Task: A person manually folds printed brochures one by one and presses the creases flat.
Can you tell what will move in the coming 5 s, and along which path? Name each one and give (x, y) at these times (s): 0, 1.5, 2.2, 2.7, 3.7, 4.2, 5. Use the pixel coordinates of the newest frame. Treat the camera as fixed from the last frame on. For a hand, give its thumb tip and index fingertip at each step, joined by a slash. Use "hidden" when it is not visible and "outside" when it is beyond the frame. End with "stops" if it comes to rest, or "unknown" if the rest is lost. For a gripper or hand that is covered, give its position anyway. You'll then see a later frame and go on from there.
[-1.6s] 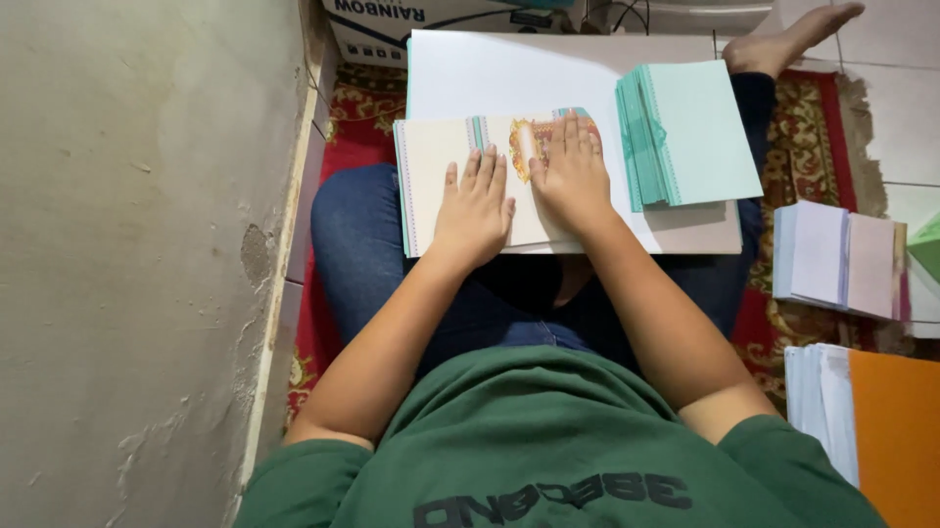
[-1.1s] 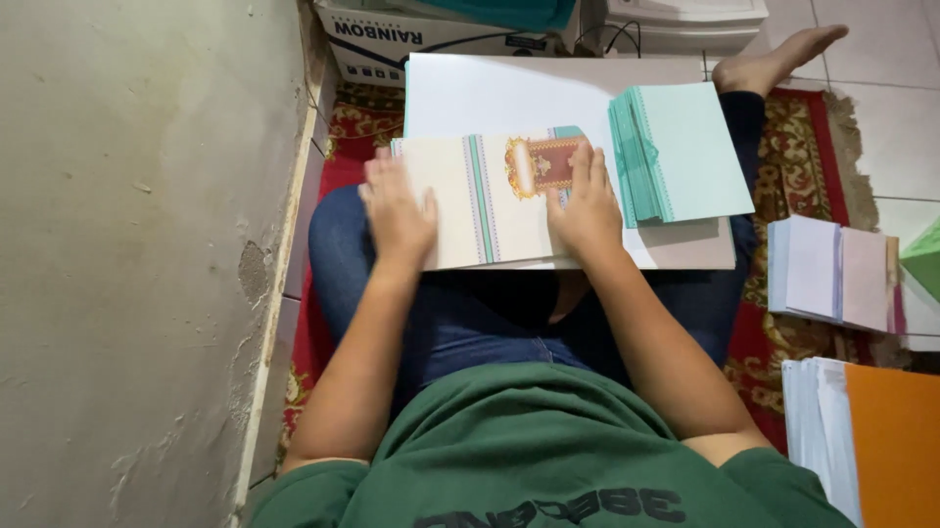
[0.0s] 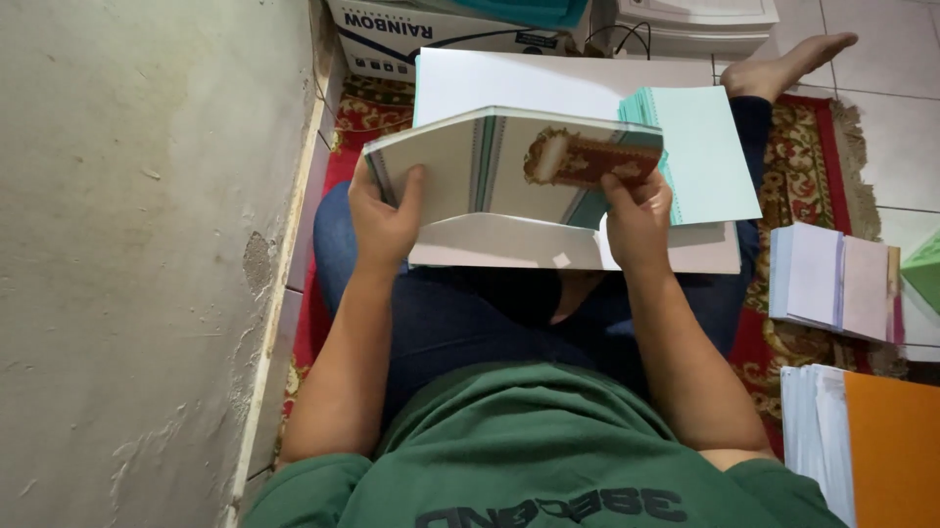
stack of folded cream brochures: (507, 169) (507, 195) stops
teal and cream brochure: (702, 154) (702, 154) (699, 143) (697, 141) (690, 148) (691, 147) (522, 146)
left hand: (425, 167)/(407, 163) (503, 204)/(504, 169) (494, 202)/(498, 170) (493, 201)/(494, 170) (493, 201)/(494, 170) (494, 204)/(495, 171) (408, 169)/(420, 142)
right hand: (603, 178)/(613, 162) (542, 189)/(544, 155) (661, 166)/(679, 171) (661, 170)/(681, 169) (656, 179)/(670, 177) (661, 175)/(668, 178) (624, 158)/(635, 135)

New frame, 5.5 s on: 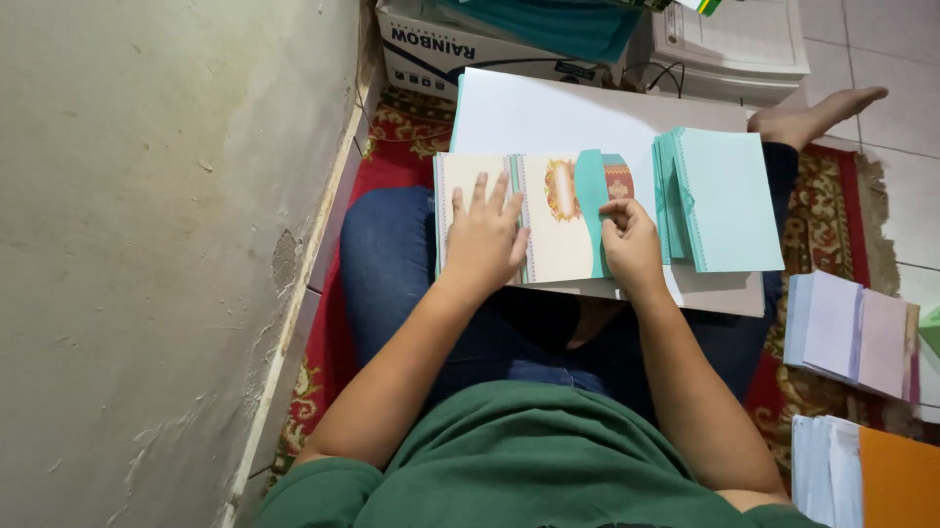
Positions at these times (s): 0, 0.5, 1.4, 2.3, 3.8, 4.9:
left hand: (526, 229)/(522, 197) (533, 228)/(527, 194) (530, 226)/(525, 192) (533, 229)/(527, 193) (524, 209)/(520, 178) (525, 187)/(515, 158)
right hand: (610, 225)/(602, 213) (612, 228)/(603, 215) (609, 221)/(601, 210) (566, 237)/(576, 208) (574, 238)/(589, 197) (568, 199)/(584, 166)

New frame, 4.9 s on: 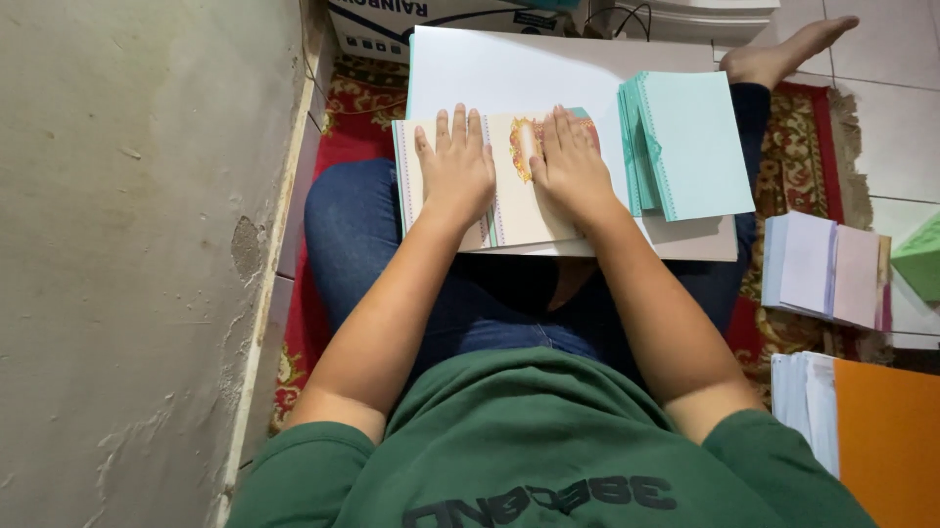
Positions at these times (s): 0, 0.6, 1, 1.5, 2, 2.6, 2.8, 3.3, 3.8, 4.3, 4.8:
teal and cream brochure: (696, 145) (696, 145) (696, 145) (696, 145) (696, 145) (695, 137) (693, 134) (695, 91) (501, 176) (490, 178) (492, 179)
left hand: (486, 146)/(474, 117) (513, 190)/(492, 155) (500, 161)/(480, 127) (497, 161)/(480, 127) (497, 162)/(480, 128) (495, 163)/(479, 128) (495, 162)/(480, 129) (452, 145)/(443, 97) (477, 160)/(482, 121) (485, 185)/(492, 156) (489, 185)/(492, 155)
right hand: (533, 156)/(548, 120) (534, 182)/(553, 143) (534, 181)/(553, 142) (537, 188)/(556, 148) (537, 182)/(555, 144) (643, 172)/(668, 147) (661, 159)/(673, 150) (787, 101)/(780, 116) (590, 164)/(586, 167) (573, 172)/(572, 173) (574, 174)/(570, 174)

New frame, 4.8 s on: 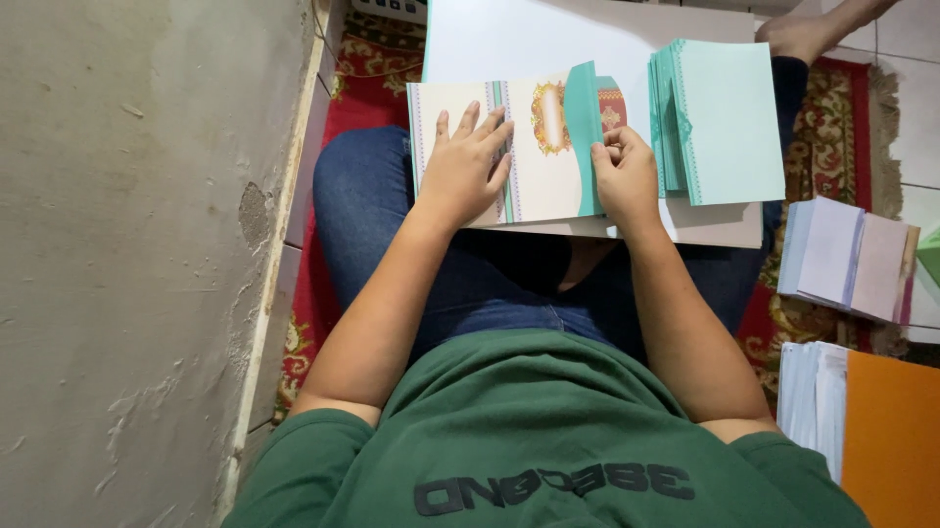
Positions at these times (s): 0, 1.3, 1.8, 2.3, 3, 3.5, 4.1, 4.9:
left hand: (509, 157)/(513, 125) (511, 159)/(513, 122) (509, 158)/(511, 120) (515, 154)/(512, 117) (523, 118)/(508, 75) (526, 121)/(510, 77) (535, 115)/(521, 75) (529, 107)/(513, 63)
right hand: (599, 148)/(595, 149) (567, 135)/(580, 94) (563, 130)/(577, 87) (567, 155)/(578, 113) (566, 138)/(582, 94) (567, 123)/(582, 82) stops

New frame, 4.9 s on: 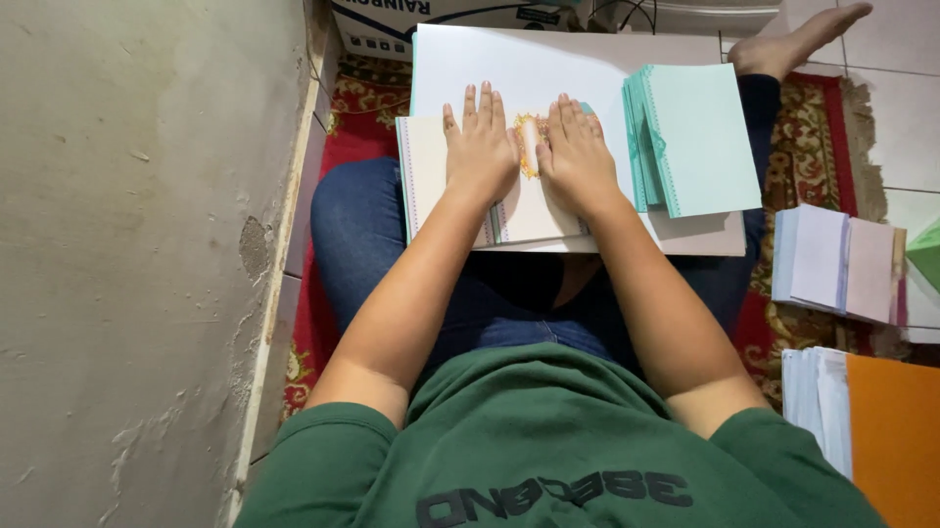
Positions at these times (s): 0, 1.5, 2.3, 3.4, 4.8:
teal and cream brochure: (703, 139) (671, 69) (499, 169) stops
left hand: (512, 131)/(495, 92) (456, 86)/(461, 43) (494, 158)/(498, 129) (498, 164)/(493, 130) (499, 165)/(493, 130)
right hand: (542, 142)/(554, 104) (763, 89)/(749, 104) (579, 156)/(574, 163) (543, 198)/(586, 132) (544, 190)/(558, 146)

